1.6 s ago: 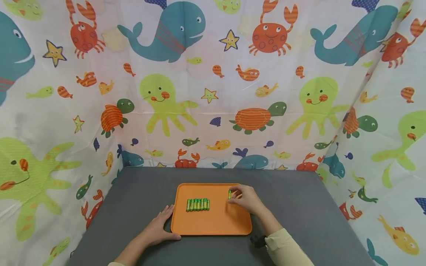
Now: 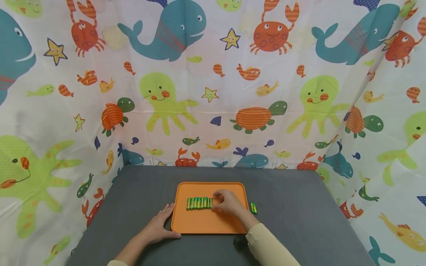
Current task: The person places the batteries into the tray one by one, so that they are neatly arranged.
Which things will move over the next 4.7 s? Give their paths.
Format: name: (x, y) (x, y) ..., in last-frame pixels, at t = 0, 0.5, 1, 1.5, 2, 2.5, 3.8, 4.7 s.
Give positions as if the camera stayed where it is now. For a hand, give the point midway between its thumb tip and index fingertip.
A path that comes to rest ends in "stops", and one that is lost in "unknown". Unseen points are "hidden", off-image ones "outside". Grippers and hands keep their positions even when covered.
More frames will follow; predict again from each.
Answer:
small green and yellow battery: (255, 208) (255, 208) (255, 208) (255, 208) (255, 208) (255, 208) (247, 198) (220, 199)
right hand: (214, 200) (228, 194) (244, 199) (256, 205) (254, 207) (253, 208) (247, 198) (221, 199)

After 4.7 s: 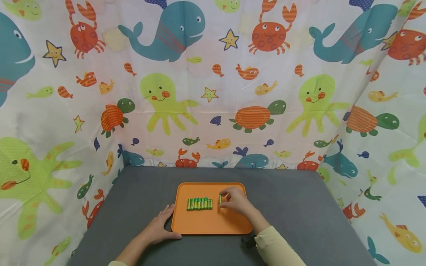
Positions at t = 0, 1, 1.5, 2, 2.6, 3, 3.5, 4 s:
small green and yellow battery: (252, 209) (252, 209) (252, 209) (252, 209) (252, 209) (252, 211) (252, 204) (238, 197)
right hand: (221, 199) (215, 200) (235, 195) (257, 205) (254, 210) (253, 210) (251, 203) (238, 197)

